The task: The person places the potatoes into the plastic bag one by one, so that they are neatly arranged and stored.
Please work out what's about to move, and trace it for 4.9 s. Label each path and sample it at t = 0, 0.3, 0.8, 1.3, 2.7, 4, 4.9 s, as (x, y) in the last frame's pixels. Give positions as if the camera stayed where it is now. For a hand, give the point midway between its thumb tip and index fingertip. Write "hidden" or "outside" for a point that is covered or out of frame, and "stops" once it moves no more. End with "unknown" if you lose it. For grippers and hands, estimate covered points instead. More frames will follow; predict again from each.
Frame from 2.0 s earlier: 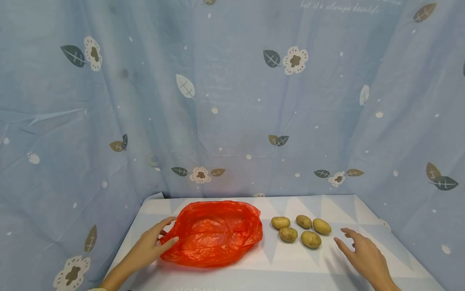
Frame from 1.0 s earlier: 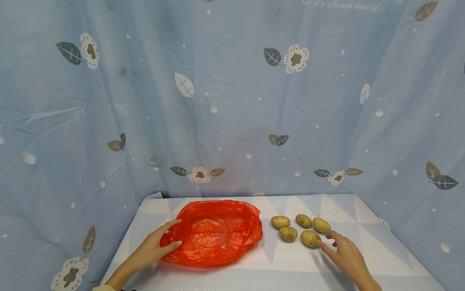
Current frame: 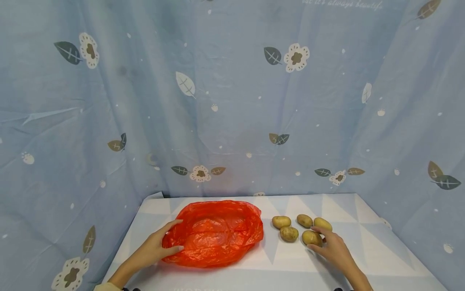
yellow-brown potato: (312, 238) (312, 238) (312, 238) (313, 237) (302, 227) (278, 221) (258, 220)
right hand: (308, 238) (307, 238) (307, 239) (308, 238) (296, 227) (273, 223) (253, 222)

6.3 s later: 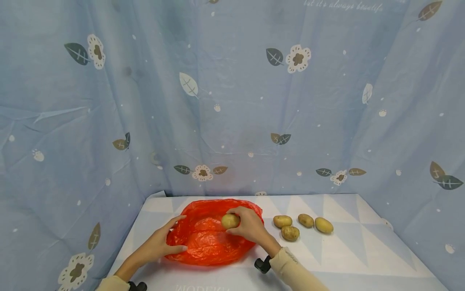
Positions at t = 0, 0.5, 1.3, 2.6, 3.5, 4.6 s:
yellow-brown potato: (230, 221) (221, 221) (209, 221) (203, 224) stops
right hand: (224, 223) (214, 224) (204, 224) (198, 226) (215, 215) (246, 213)

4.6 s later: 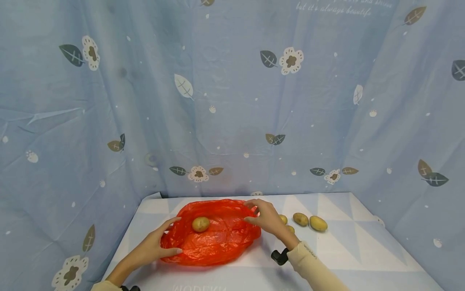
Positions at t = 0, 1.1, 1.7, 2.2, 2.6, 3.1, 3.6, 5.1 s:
darker spotted potato: (291, 230) (291, 230) (286, 232) (286, 232) (285, 233) (283, 228) (280, 224) (261, 218)
right hand: (242, 213) (279, 226) (283, 232) (281, 234) (280, 234) (278, 229) (275, 224) (255, 220)

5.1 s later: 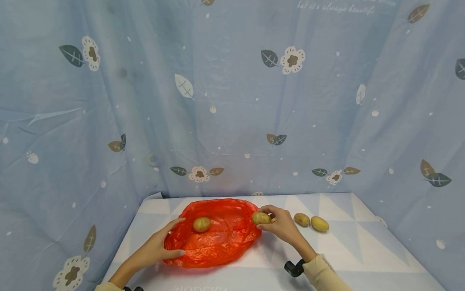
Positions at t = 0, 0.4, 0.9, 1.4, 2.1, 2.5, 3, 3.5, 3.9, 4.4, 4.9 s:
darker spotted potato: (262, 218) (252, 219) (241, 221) (226, 226) (212, 233) (207, 236) (204, 238) stops
right hand: (256, 220) (247, 220) (234, 224) (220, 228) (206, 235) (201, 239) (198, 241) (196, 241) (198, 239) (217, 227) (245, 218)

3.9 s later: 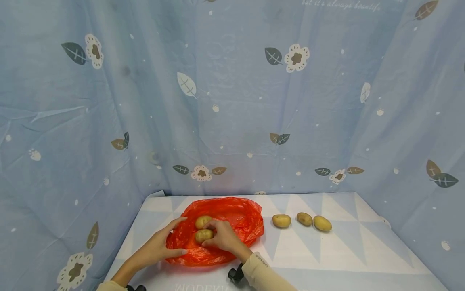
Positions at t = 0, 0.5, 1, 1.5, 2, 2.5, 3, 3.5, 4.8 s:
right hand: (200, 238) (219, 226) (247, 218) (269, 216) (291, 217) (309, 222) (319, 222) stops

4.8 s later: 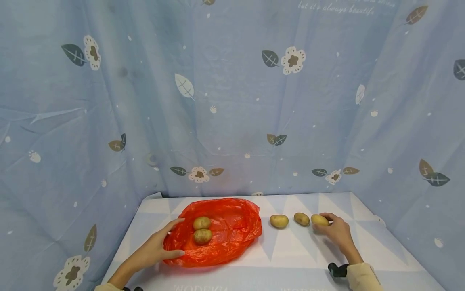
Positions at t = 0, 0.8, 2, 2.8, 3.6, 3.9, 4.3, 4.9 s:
smooth pale yellow potato: (320, 221) (305, 215) (282, 212) (267, 212) (250, 215) (244, 216) (235, 218) (225, 220)
right hand: (316, 221) (301, 216) (276, 213) (261, 214) (244, 216) (237, 218) (228, 220) (219, 221)

